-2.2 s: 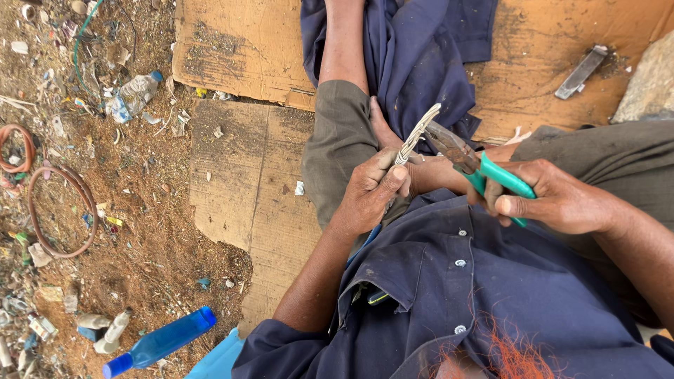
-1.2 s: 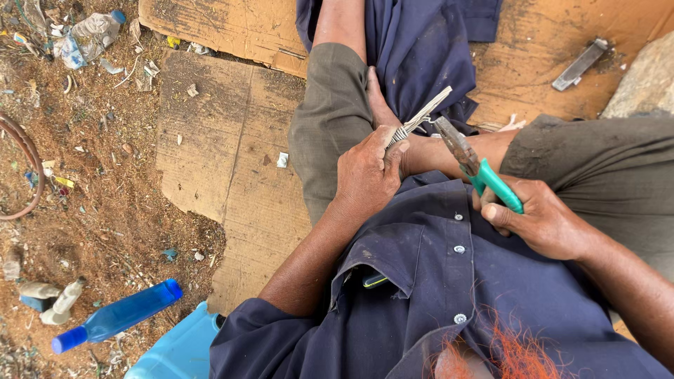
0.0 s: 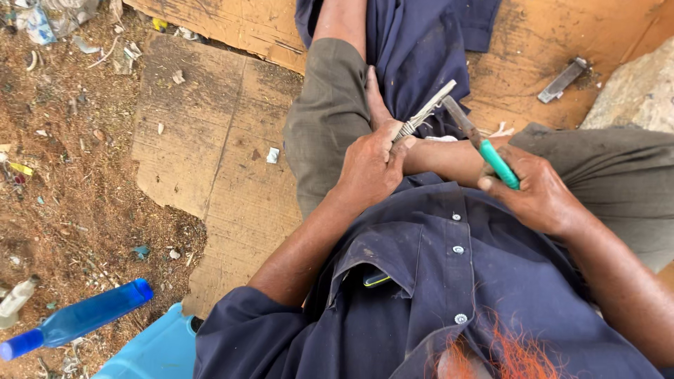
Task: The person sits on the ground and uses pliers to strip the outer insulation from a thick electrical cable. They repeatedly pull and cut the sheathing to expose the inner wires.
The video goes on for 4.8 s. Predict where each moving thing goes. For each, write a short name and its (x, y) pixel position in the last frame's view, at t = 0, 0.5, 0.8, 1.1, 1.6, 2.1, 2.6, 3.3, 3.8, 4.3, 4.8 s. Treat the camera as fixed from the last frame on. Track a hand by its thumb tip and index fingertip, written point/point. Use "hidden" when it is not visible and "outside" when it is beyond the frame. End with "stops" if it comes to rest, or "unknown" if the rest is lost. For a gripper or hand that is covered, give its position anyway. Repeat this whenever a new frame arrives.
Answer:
thick stranded cable piece with coiled wire wrap: (411, 125) (392, 123) (414, 111) outside outside (510, 78) (463, 95) (453, 104) (443, 113) (434, 120) (428, 127)
green-handled pliers: (482, 145) (507, 144) (504, 133) (485, 123) (471, 124) (479, 140) (480, 135) (471, 140) (474, 137) (484, 152) (480, 173)
left hand: (405, 144)/(400, 134) (388, 140)/(381, 137) (400, 130)/(398, 130) outside (600, 12)/(601, 9) (506, 106)/(514, 88) (443, 106)/(477, 103) (434, 115)/(467, 107) (423, 110)/(455, 119) (416, 113)/(435, 130) (415, 119)/(430, 141)
right hand: (476, 187)/(484, 177) (498, 183)/(505, 174) (494, 174)/(499, 172) (470, 162)/(474, 175) (457, 164)/(460, 167) (465, 163)/(468, 175) (469, 160)/(472, 169) (461, 170)/(469, 168) (462, 171)/(468, 168) (475, 192)/(478, 187) (476, 213)/(480, 207)

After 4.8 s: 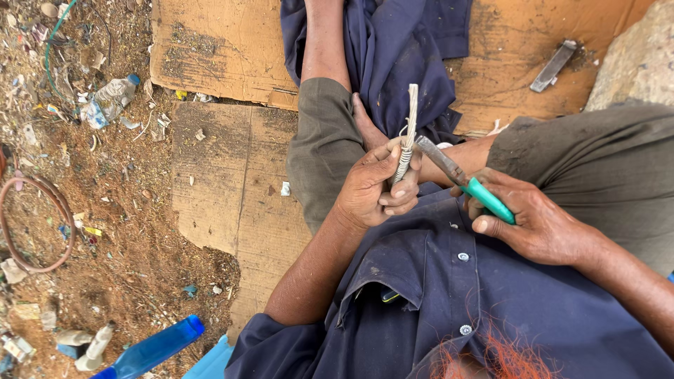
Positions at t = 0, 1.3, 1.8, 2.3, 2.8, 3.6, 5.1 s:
thick stranded cable piece with coiled wire wrap: (406, 151) (418, 150) (365, 135) (349, 145) (377, 127) (403, 131) (446, 165)
green-handled pliers: (469, 185) (475, 186) (456, 138) (417, 113) (433, 121) stops
left hand: (393, 145)/(410, 163) (386, 139)/(397, 149) (361, 143)/(371, 147) (346, 154)/(356, 154) (372, 130)/(383, 133) (396, 136)/(407, 138) (439, 171)/(458, 179)
right hand: (471, 226)/(476, 218) (479, 221)/(492, 215) (468, 175)/(476, 165) (405, 144)/(423, 120) outside (632, 286)/(671, 291) (556, 212)/(554, 217)

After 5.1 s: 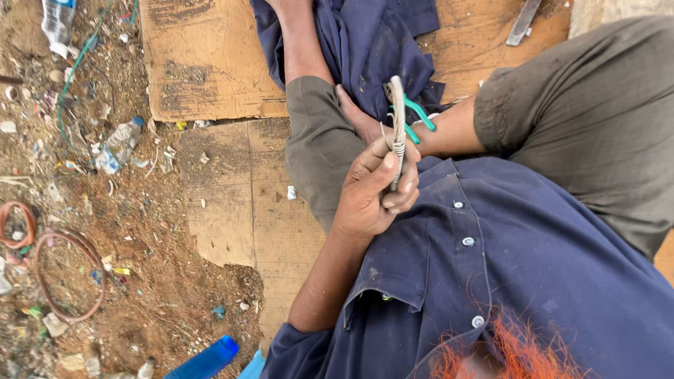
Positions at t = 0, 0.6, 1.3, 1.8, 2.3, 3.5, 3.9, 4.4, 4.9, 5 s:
thick stranded cable piece with coiled wire wrap: (398, 145) (413, 142) (412, 158) (414, 154) (416, 154) (422, 144) (414, 127) (361, 123) (341, 154) (346, 155)
green-handled pliers: (406, 109) (406, 109) (406, 109) (406, 109) (406, 109) (406, 109) (406, 109) (406, 109) (399, 92) (403, 94)
yellow-handled cutters: hidden (615, 171) (495, 178) (480, 184) (478, 185) (478, 178) (557, 168) (656, 111) (584, 111) (584, 111)
left hand: (392, 153)/(413, 155) (411, 158)/(425, 151) (402, 172)/(411, 157) (407, 171)/(408, 150) (409, 169)/(408, 151) (413, 157)/(415, 136) (405, 139)/(422, 129) (360, 134)/(371, 117) (336, 165)/(347, 145) (338, 165)/(351, 146)
right hand: (560, 165)/(561, 170) (632, 169)/(596, 173) (478, 195)/(482, 149) (460, 208)/(462, 177) (458, 208)/(462, 178) (462, 200)/(478, 188) (524, 181)/(545, 146) (542, 155)/(602, 88) (389, 135)/(403, 100) (398, 131)/(409, 104)

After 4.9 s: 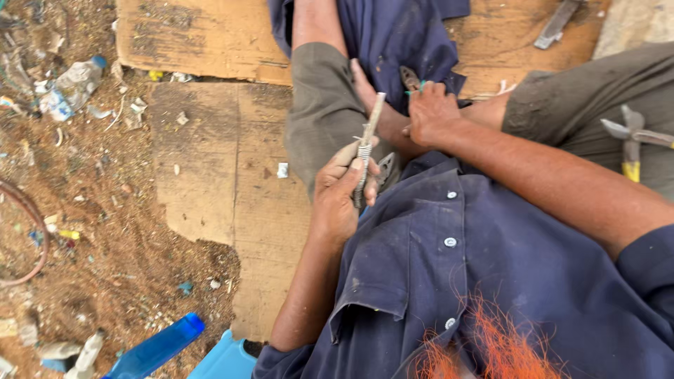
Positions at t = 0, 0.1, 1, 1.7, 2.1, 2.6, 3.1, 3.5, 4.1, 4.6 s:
thick stranded cable piece with coiled wire wrap: (365, 147) (370, 150) (375, 148) (388, 142) (387, 140) (386, 145) (382, 145) (383, 143) (388, 135) (414, 106)
green-handled pliers: (421, 91) (422, 93) (434, 174) (456, 180) (455, 176) (451, 174) (441, 179) (436, 182) (447, 173) (464, 158)
left hand: (359, 159)/(372, 139) (362, 159)/(377, 141) (365, 162)/(383, 139) (380, 167)/(385, 129) (385, 160)/(382, 128) (397, 163)/(385, 134) (399, 158)/(382, 149) (389, 151)/(384, 152) (387, 156)/(385, 148) (410, 122)/(404, 112)
right hand: (401, 133)/(422, 99) (409, 130)/(425, 105) (450, 192)/(455, 185) (474, 214)/(463, 199) (474, 212)/(460, 193) (459, 205)/(475, 199) (451, 211)/(456, 188) (449, 215)/(450, 187) (460, 204)/(472, 193) (466, 187)/(476, 190)

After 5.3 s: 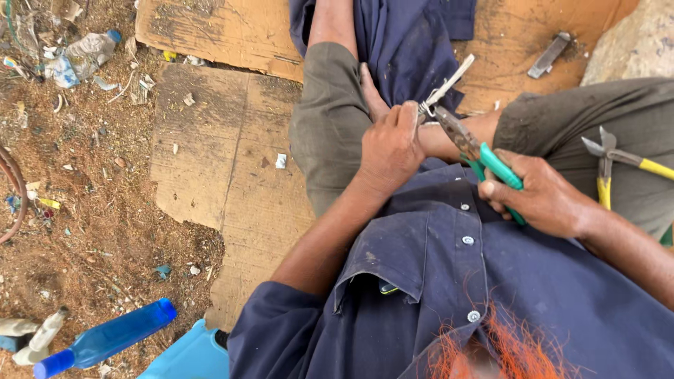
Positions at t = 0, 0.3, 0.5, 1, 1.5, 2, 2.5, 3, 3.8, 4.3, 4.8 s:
thick stranded cable piece with coiled wire wrap: (428, 104) (420, 120) (426, 118) (419, 117) (401, 116) (395, 105) (381, 110) (383, 102) (402, 107) (377, 105) (396, 114)
green-handled pliers: (478, 154) (482, 163) (483, 161) (479, 161) (466, 149) (458, 152) (464, 160) (464, 161) (467, 160) (470, 163) (474, 166)
left hand: (420, 124)/(416, 114) (402, 123)/(419, 137) (422, 130)/(426, 126) (413, 135)/(415, 134) (390, 112)/(407, 133) (399, 117)/(397, 103) (365, 110)/(385, 124) (369, 91)/(392, 99) (369, 47)/(402, 54) (364, 105)/(393, 112) (384, 122)/(411, 122)
right hand: (481, 188)/(490, 190) (486, 196)/(496, 197) (486, 193)/(492, 198) (483, 193)/(482, 187) (478, 194)/(478, 182) (464, 195)/(471, 187) (472, 209)/(479, 197) (472, 210)/(474, 196) (474, 211)/(480, 199) (478, 213)/(484, 201) (486, 214)/(486, 194)

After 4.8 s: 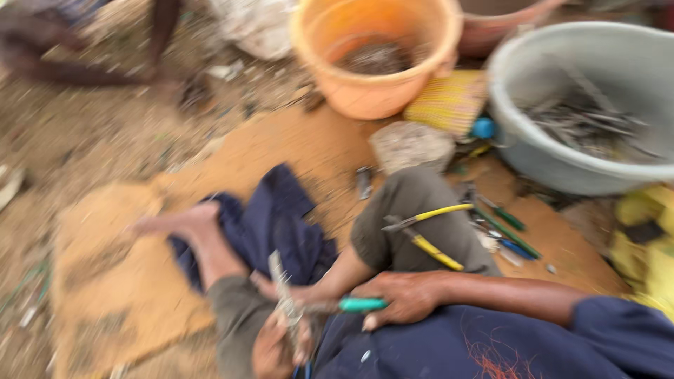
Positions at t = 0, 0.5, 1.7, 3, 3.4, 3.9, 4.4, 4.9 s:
thick stranded cable piece with coiled wire wrap: (286, 303) (302, 277) (278, 286) (232, 301) (229, 302) (238, 302) (251, 296) (258, 293)
green-handled pliers: (340, 305) (348, 294) (336, 302) (347, 248) (359, 264) (359, 264) (324, 280) (328, 274)
left hand: (281, 315)/(301, 299) (302, 294)/(306, 296) (285, 298)/(291, 293) (239, 309)/(246, 305) (233, 307)/(244, 306) (235, 313)/(255, 306) (253, 307)/(269, 300) (259, 304)/(276, 296)
right hand: (368, 331)/(365, 315) (369, 321)/(375, 304) (360, 324)/(356, 304) (364, 267)/(372, 260) (377, 285)/(382, 277) (377, 286)/(369, 279) (342, 302)/(332, 294) (345, 295)/(343, 289)

